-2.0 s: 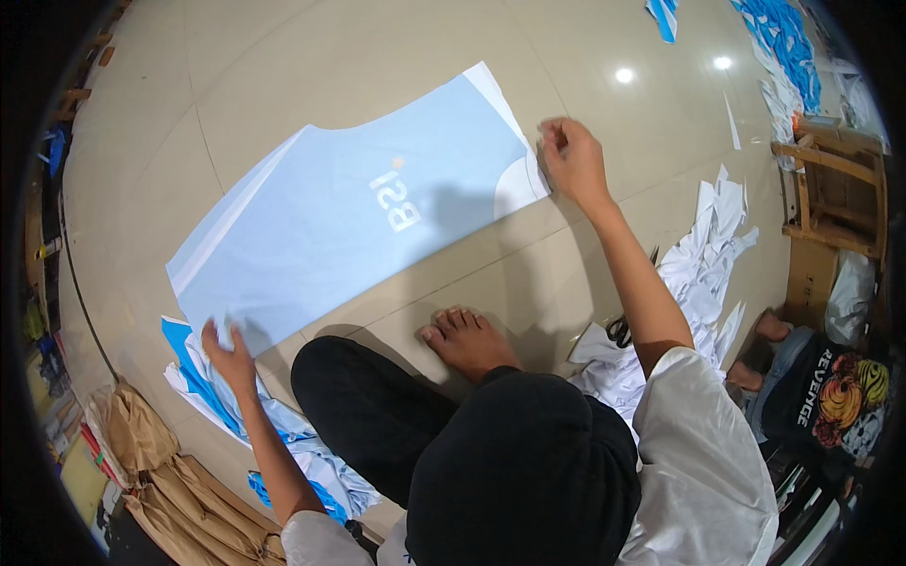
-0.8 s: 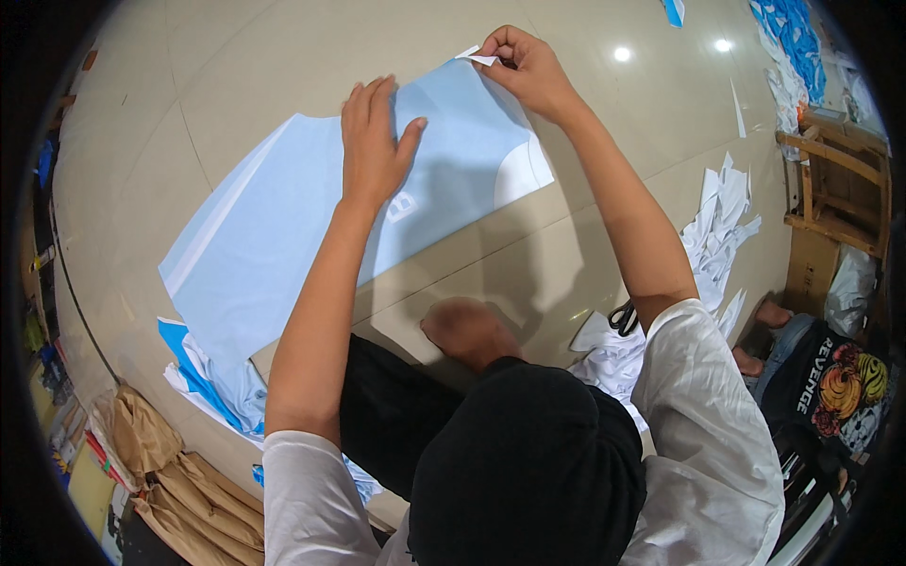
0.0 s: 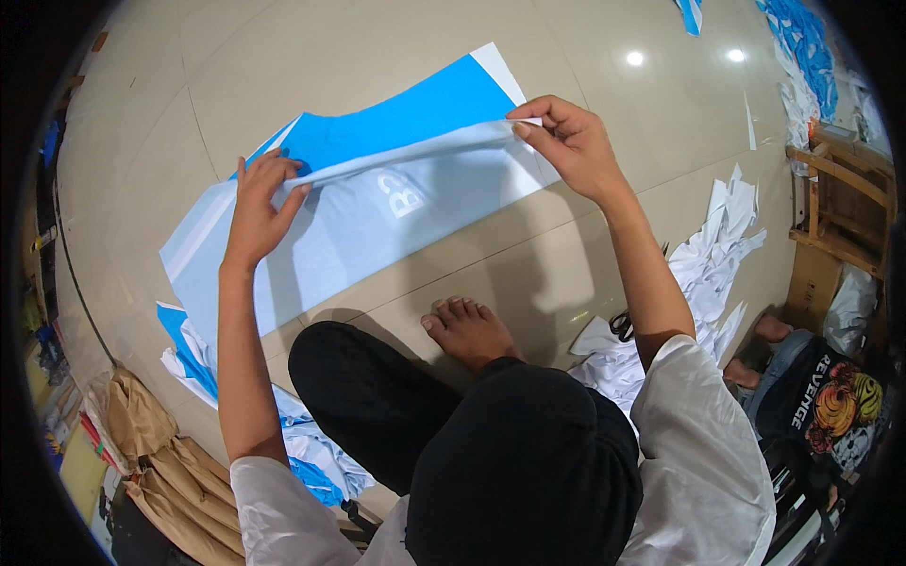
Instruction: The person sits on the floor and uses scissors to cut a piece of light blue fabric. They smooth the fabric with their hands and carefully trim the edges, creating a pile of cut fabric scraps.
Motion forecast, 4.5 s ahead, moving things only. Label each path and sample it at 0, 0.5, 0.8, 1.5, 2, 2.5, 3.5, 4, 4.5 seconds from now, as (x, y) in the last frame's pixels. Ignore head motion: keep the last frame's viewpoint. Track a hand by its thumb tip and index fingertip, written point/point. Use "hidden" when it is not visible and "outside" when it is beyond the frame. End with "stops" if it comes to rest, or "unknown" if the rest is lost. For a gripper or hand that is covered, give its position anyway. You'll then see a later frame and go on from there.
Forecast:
left hand: (302, 185)/(295, 178) (312, 157)/(302, 139) (307, 133)/(300, 129) (291, 123)/(282, 99) (465, 115)/(470, 74) unknown
right hand: (519, 131)/(513, 120) (486, 65)/(498, 62) (486, 60)/(499, 59) (485, 62)/(501, 59) (483, 61)/(499, 57) (503, 104)/(527, 90) (531, 165)/(544, 159) (548, 164)/(558, 166) (545, 165)/(558, 161)

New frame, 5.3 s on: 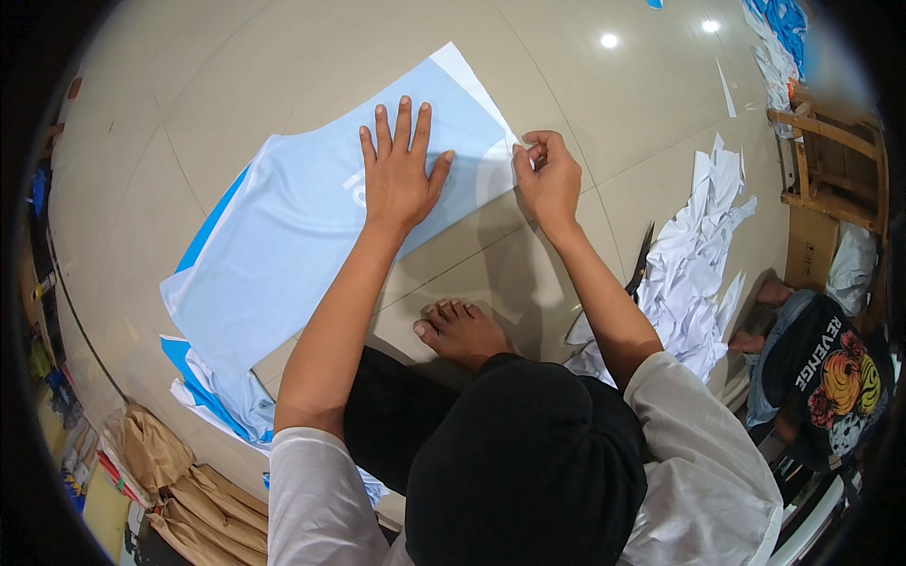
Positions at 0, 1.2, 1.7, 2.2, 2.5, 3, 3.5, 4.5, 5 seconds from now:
light blue BSI fabric panel: (326, 212) (330, 212) (330, 213) (334, 211) (313, 232) (298, 243) stops
left hand: (447, 153)/(425, 106) (467, 173)/(456, 119) (415, 168)/(403, 122) (317, 195)/(287, 157) (290, 229)/(259, 197) (326, 200)/(293, 164) (369, 163)/(333, 127) (421, 217)/(416, 213) (432, 221)/(426, 221)
right hand: (516, 151)/(529, 142) (495, 149)/(502, 127) (436, 165)/(457, 116) unknown

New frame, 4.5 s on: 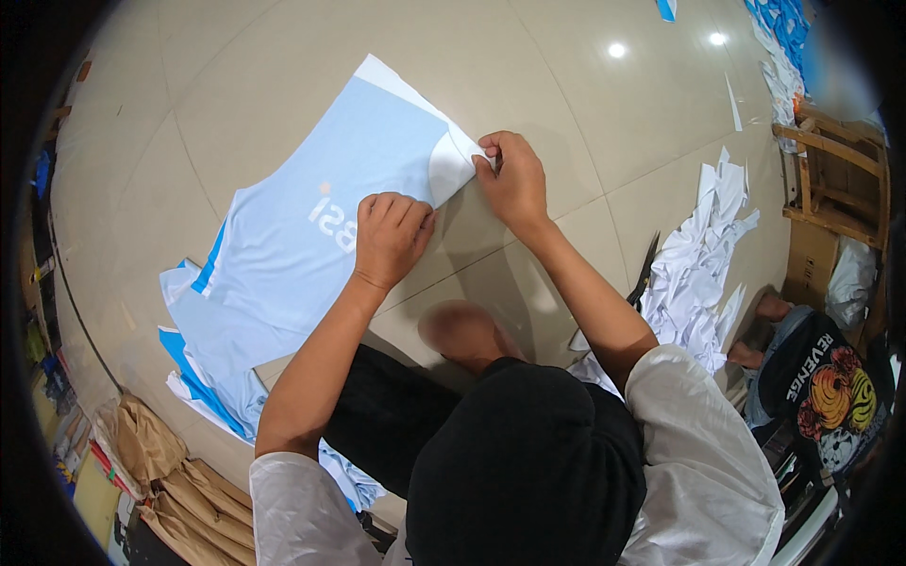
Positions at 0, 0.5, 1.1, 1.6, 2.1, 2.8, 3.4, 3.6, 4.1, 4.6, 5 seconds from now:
left hand: (430, 218)/(425, 214) (440, 223)/(435, 222) (437, 212)/(412, 156) (408, 163)/(382, 117) (412, 149)/(381, 104) (458, 196)/(437, 147) (466, 197)/(441, 148) (466, 196)/(441, 148) unknown
right hand: (481, 156)/(487, 146) (484, 161)/(487, 145) (437, 185)/(437, 145) (426, 206)/(430, 157) (427, 235)/(446, 181) (491, 169)/(496, 163) (483, 166)/(484, 167) (485, 153)/(489, 155) (482, 157)/(494, 146) (487, 163)/(498, 154) (484, 166)/(499, 154)

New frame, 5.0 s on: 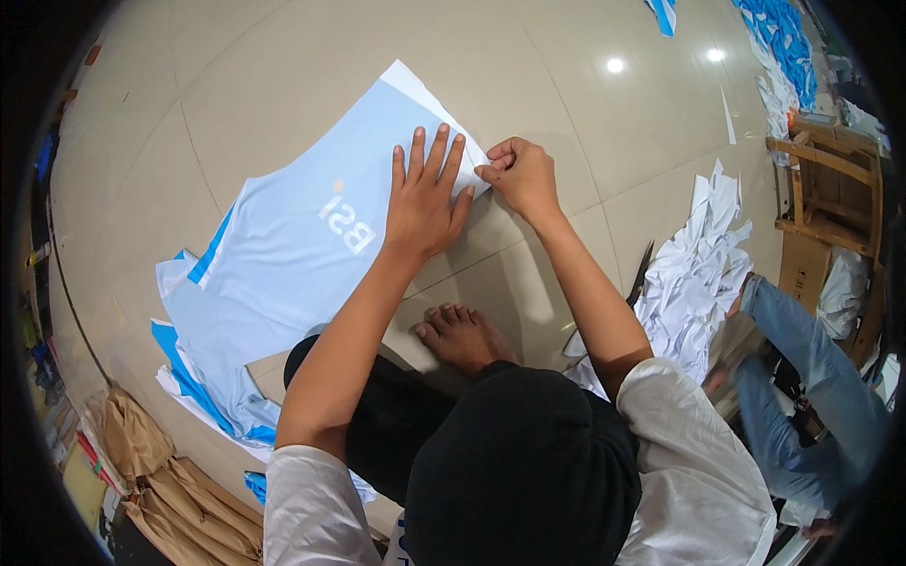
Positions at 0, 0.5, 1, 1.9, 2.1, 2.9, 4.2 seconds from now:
black scissors: (637, 284) (637, 284) (637, 284) (637, 284) (632, 290) (629, 300) (514, 237)
left hand: (469, 189)/(458, 139) (432, 168)/(407, 122) (445, 179)/(414, 135) (470, 199)/(437, 151) (468, 199)/(435, 152) (481, 179)/(448, 134) (400, 154)/(358, 123)
right hand: (480, 172)/(494, 161) (482, 173)/(496, 161) (492, 191)/(504, 161) (590, 258)/(603, 243) (612, 301)/(622, 299) (615, 331)/(629, 317) (531, 266)/(549, 279)

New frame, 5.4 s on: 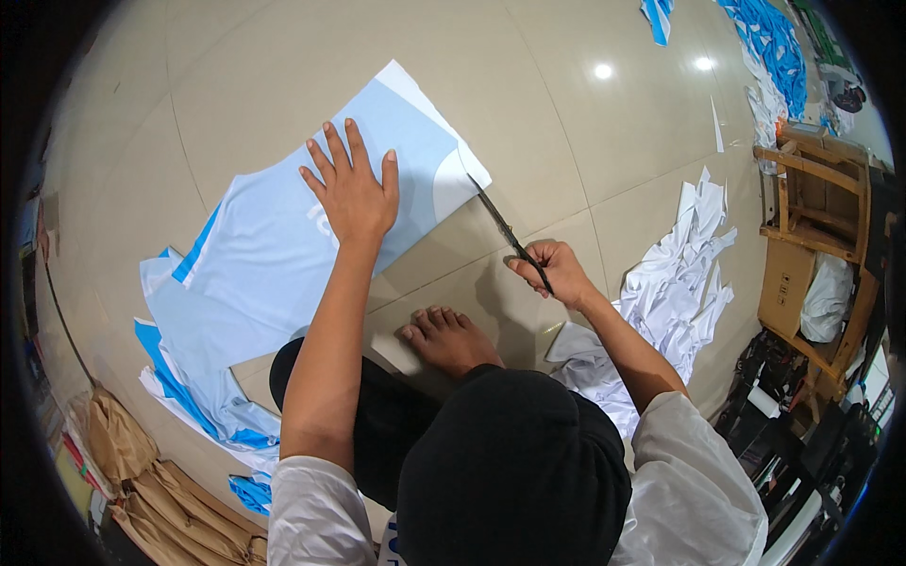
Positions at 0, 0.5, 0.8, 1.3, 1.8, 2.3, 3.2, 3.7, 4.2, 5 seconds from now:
black scissors: (508, 233) (509, 234) (507, 231) (502, 224) (499, 226) (495, 225) (484, 219) (479, 215) (475, 212) (467, 213)
right hand: (510, 261)/(535, 279) (513, 263)/(536, 280) (508, 260)/(532, 277) (501, 252)/(521, 267) (499, 254)/(517, 269) (496, 258)/(513, 275) (481, 252)/(498, 268) (473, 246)/(490, 266) (465, 244)/(479, 263) (455, 245)/(465, 262)

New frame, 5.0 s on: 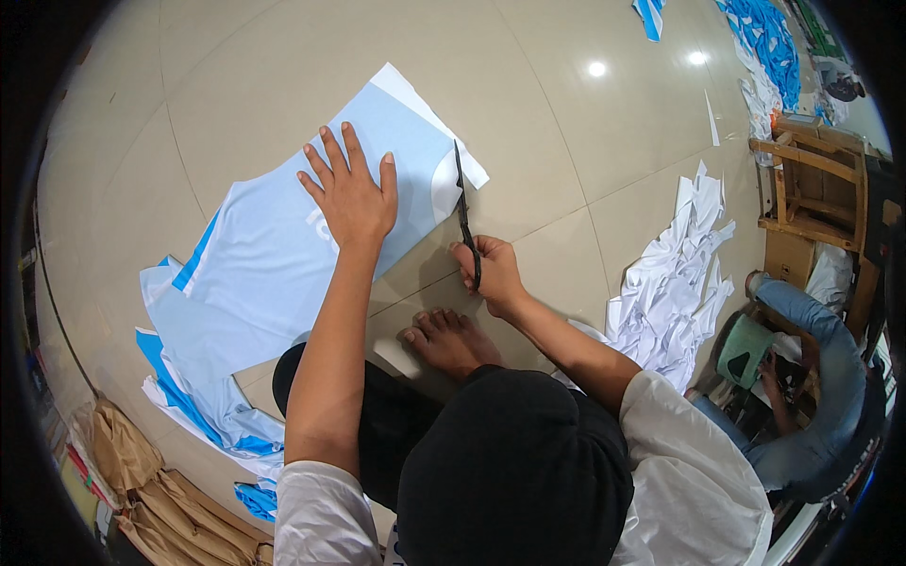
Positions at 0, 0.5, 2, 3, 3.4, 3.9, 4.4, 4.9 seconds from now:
light blue BSI fabric panel: (299, 235) (299, 235) (299, 235) (308, 218) (313, 210) stops
black scissors: (464, 214) (462, 211) (452, 202) (524, 201) (528, 211) (490, 256) (476, 242) (468, 237)
right hand: (453, 246)/(464, 264) (451, 245)/(463, 263) (439, 231)/(446, 248) (516, 228)/(528, 246) (516, 241)/(528, 256) (491, 287)/(505, 301) (470, 276)/(483, 291) (462, 272)/(476, 289)

